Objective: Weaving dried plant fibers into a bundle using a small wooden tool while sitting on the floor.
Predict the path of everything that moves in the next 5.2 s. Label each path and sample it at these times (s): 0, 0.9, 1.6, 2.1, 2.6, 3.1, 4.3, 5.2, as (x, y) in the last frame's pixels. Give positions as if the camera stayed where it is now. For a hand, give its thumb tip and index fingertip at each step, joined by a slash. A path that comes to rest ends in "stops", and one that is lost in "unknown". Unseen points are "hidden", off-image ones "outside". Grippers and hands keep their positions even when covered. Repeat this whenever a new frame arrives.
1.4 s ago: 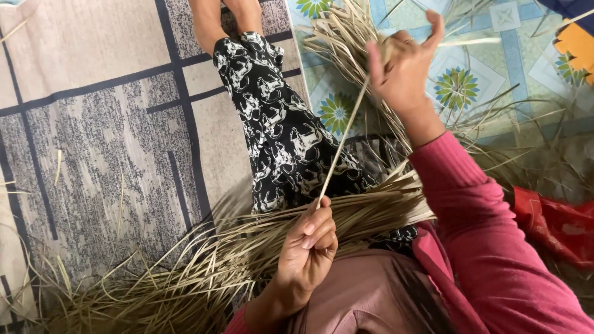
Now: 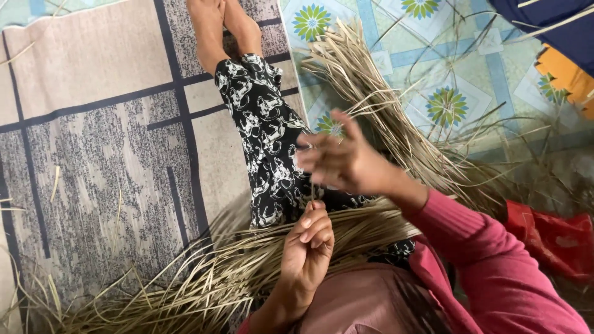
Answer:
small flat wooden tool: hidden (381, 87) (328, 154) (345, 173) (311, 193) (303, 185) (315, 171) (347, 159)
thin dried fiber strips: (315, 190) (332, 158) (315, 187) (292, 191) (346, 145) (349, 144) (352, 140) (313, 170)
left hand: (307, 213)/(309, 206) (309, 221)/(312, 215) (304, 217)/(309, 216) (196, 247)/(213, 192) (294, 205)/(297, 199) (304, 200)/(306, 198) (311, 199)/(313, 196) (300, 186)/(310, 197)
right hand: (313, 178)/(308, 163) (361, 85)/(370, 110) (308, 141)/(320, 155) (313, 156)/(336, 172) (284, 188)/(306, 194) (288, 181)/(305, 181) (298, 174)/(314, 183) (321, 139)/(331, 155)

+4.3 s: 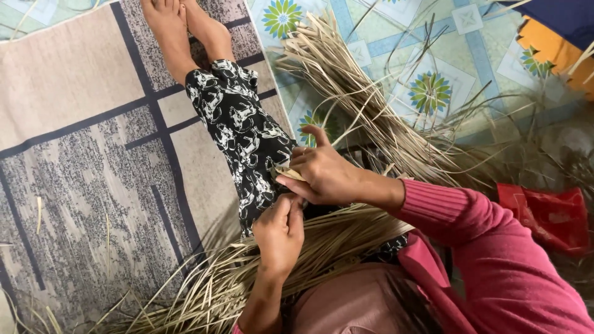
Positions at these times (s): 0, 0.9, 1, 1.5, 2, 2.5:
small flat wooden tool: (297, 177) (328, 163) (314, 180) (279, 192) (302, 122) (360, 164)
thin dried fiber strips: (332, 141) (294, 177) (287, 179) (273, 172) (293, 190) (279, 205)
left hand: (296, 206)/(297, 203) (283, 195)/(294, 204) (284, 196)/(295, 204) (287, 216)/(293, 216) (291, 233)/(294, 240) (282, 229)/(287, 231)
right hand: (279, 182)/(297, 189) (299, 144)/(312, 160) (284, 175)/(303, 183) (264, 188)/(292, 197) (289, 114)/(307, 121) (359, 125)/(342, 145)

